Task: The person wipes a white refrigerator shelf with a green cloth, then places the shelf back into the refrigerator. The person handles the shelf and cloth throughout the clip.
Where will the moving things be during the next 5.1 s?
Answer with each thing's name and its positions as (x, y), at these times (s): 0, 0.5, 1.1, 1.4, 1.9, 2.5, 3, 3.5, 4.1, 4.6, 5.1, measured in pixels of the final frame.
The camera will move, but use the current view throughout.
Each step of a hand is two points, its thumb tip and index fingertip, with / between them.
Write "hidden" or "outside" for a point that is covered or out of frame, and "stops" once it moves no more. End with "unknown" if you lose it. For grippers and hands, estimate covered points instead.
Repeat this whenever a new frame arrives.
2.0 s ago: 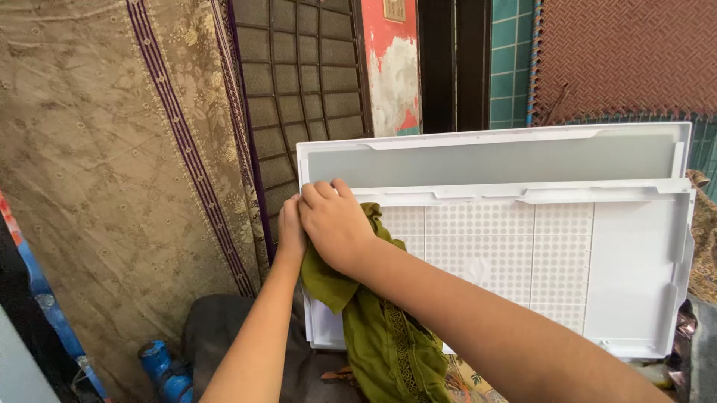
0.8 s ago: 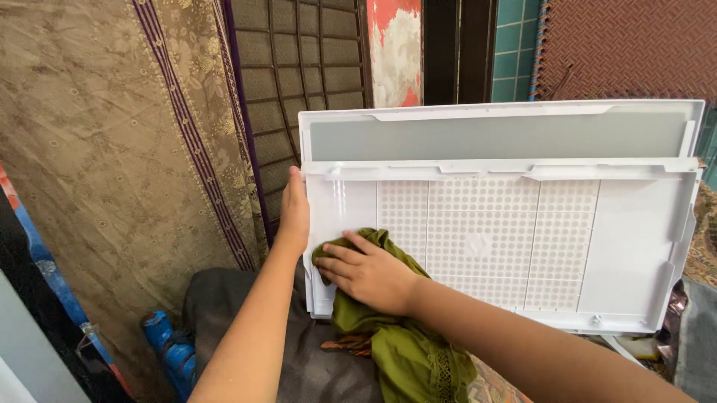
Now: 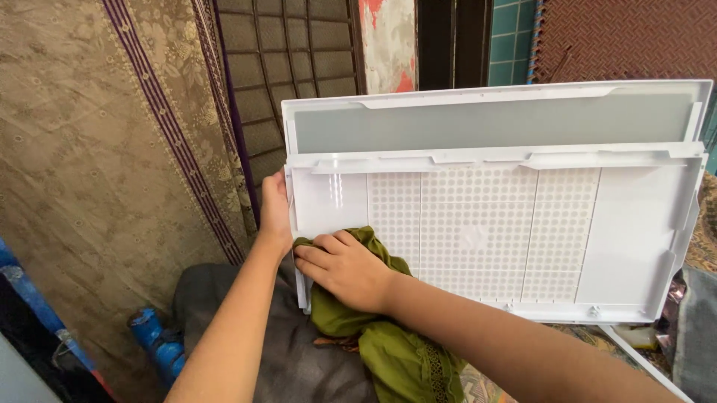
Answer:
white refrigerator shelf: (490, 210) (488, 211) (486, 217) (491, 211) (484, 214) (483, 216) (477, 224) (469, 234) (459, 273) (458, 280) (454, 268)
green cloth: (383, 325) (392, 328) (401, 313) (398, 338) (395, 334) (390, 334) (400, 333) (408, 304) (407, 311) (407, 321) (435, 323)
left hand: (276, 176)/(303, 164) (282, 169)/(308, 168) (312, 173)/(311, 172) (305, 170)/(310, 169) (305, 171)/(312, 171) (309, 169)/(313, 171) (323, 167)/(323, 183) (332, 182)/(329, 202) (331, 222)/(323, 235) (337, 242)/(323, 243) (367, 245)/(355, 232)
right hand: (321, 277)/(298, 258) (340, 284)/(311, 262) (358, 248)/(337, 216) (344, 308)/(321, 293) (339, 313)/(328, 294) (344, 290)/(318, 269) (367, 284)/(353, 275) (396, 237)/(385, 229) (396, 247)/(386, 243) (397, 252)/(389, 249) (497, 200)/(491, 190)

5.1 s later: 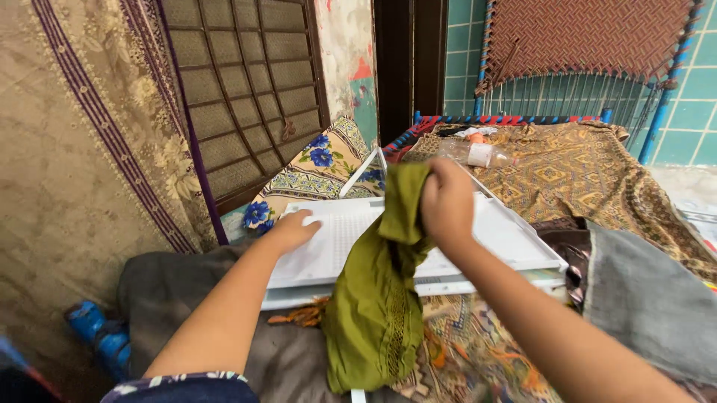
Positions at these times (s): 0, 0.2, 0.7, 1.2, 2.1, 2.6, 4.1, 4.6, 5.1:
green cloth: (379, 291) (424, 268) (445, 296) (433, 300) (489, 296) (494, 293) (462, 302) (470, 304) (457, 302)
left hand: (320, 225)/(309, 213) (363, 231)/(358, 234) (373, 254)/(364, 239) (366, 241)/(347, 251) (381, 263)/(366, 247) (449, 298)/(455, 277) (345, 295)/(342, 248) (340, 294)/(334, 251) (337, 294)/(333, 252)
right hand: (434, 174)/(429, 165) (522, 119)/(512, 113) (457, 216)/(448, 211) (406, 278)/(422, 240) (499, 259)/(488, 229) (458, 241)/(448, 208) (379, 293)/(368, 276) (397, 280)/(394, 277) (376, 289)/(370, 276)

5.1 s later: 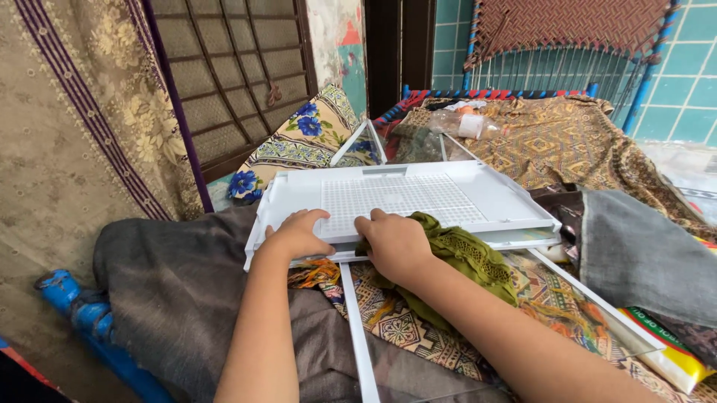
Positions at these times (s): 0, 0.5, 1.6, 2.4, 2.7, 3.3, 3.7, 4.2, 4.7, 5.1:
green cloth: (459, 260) (484, 261) (467, 258) (477, 261) (490, 272) (464, 266) (480, 262) (448, 264) (479, 267) (462, 259)
right hand: (375, 249)/(369, 237) (398, 256)/(389, 247) (368, 260)/(359, 258) (390, 253)/(374, 254) (409, 242)/(392, 241) (359, 265)/(337, 254) (380, 261)/(373, 256) (344, 274)/(342, 262) (378, 268)/(377, 261) (358, 266)/(339, 255)

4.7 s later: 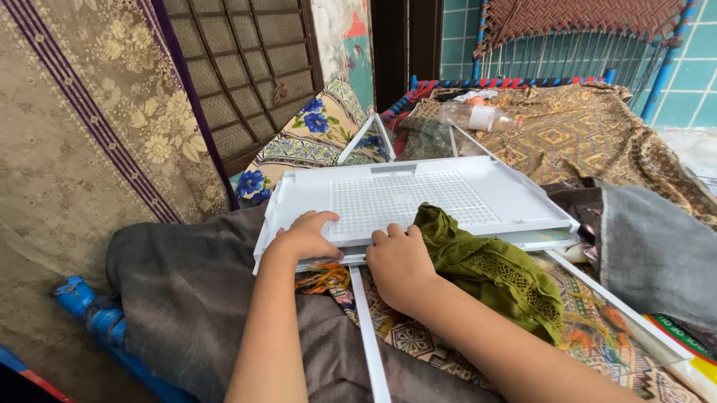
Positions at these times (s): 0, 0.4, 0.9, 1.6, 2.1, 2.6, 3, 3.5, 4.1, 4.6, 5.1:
white refrigerator shelf: (410, 206) (402, 203) (404, 202) (404, 200) (404, 200) (402, 204) (397, 202) (395, 202) (405, 197) (400, 200) (398, 201)
green cloth: (490, 271) (472, 262) (527, 276) (530, 257) (513, 262) (518, 260) (514, 260) (486, 270) (555, 255) (543, 263) (503, 268)
left hand: (340, 263)/(335, 219) (332, 256)/(332, 213) (387, 246)/(375, 204) (375, 244)/(382, 203) (374, 243)/(370, 226) (351, 252)/(361, 216) (350, 248)/(362, 213) (355, 246)/(357, 216) (365, 242)/(361, 215) (361, 244)/(357, 219) (360, 243)/(352, 219)
right hand: (386, 271)/(384, 263) (365, 269)/(346, 258) (448, 230)/(428, 217) (421, 265)/(415, 245) (390, 273)/(391, 242) (413, 260)/(392, 238) (412, 260)/(403, 239) (375, 252)/(370, 240) (450, 239)/(442, 232) (440, 264)/(429, 237) (392, 261)/(376, 238)

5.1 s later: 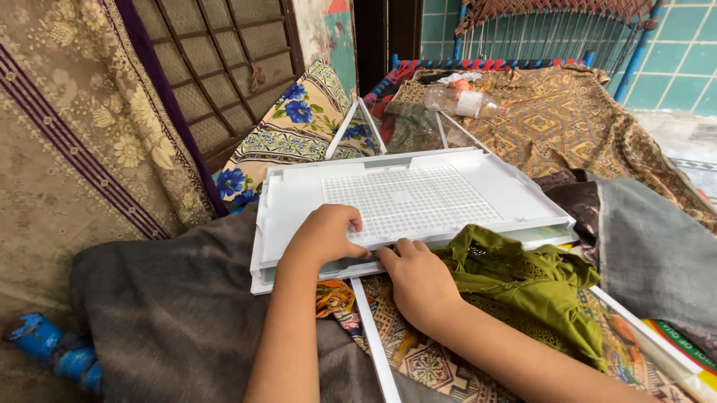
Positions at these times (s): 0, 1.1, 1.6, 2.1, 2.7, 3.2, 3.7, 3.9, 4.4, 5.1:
green cloth: (521, 285) (545, 281) (532, 287) (525, 285) (518, 287) (542, 287) (520, 287) (523, 287) (497, 286) (512, 286)
left hand: (365, 257)/(354, 231) (366, 259)/(357, 236) (364, 258)/(350, 238) (364, 259)/(352, 236) (361, 258)/(351, 237) (365, 261)/(352, 237) (359, 256)/(352, 234) (332, 267)/(333, 227) stops
right hand: (402, 279)/(383, 253) (432, 269)/(412, 256) (411, 273)/(399, 263) (401, 276)/(392, 267) (387, 281)/(371, 260) (423, 273)/(418, 263) (391, 278)/(368, 253) (387, 288)/(379, 252) (349, 291)/(348, 271) (378, 280)/(379, 269)

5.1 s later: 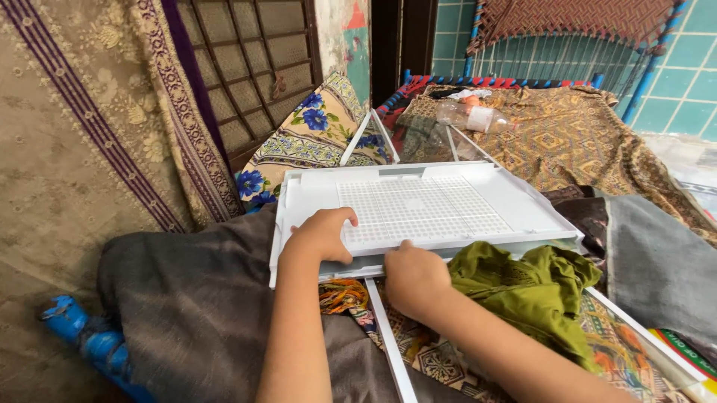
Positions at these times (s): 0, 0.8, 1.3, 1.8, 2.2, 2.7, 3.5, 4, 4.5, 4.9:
green cloth: (524, 291) (556, 288) (567, 286) (582, 288) (575, 291) (560, 293) (554, 298) (584, 292) (583, 295) (588, 291)
left hand: (345, 263)/(352, 226) (365, 267)/(370, 221) (385, 276)/(391, 226) (422, 257)/(418, 227) (417, 251)/(424, 227) (429, 256)/(419, 247) (434, 249)/(438, 229) (416, 270)/(419, 230) (413, 267)/(426, 235) (420, 251)/(426, 242)
right hand: (394, 280)/(395, 270) (449, 292)/(431, 255) (460, 276)/(452, 258) (476, 257)/(479, 246) (476, 230)/(474, 226) (473, 237)/(468, 246) (484, 242)/(487, 221) (466, 271)/(455, 249) (472, 267)/(462, 251) (472, 268)/(454, 258)

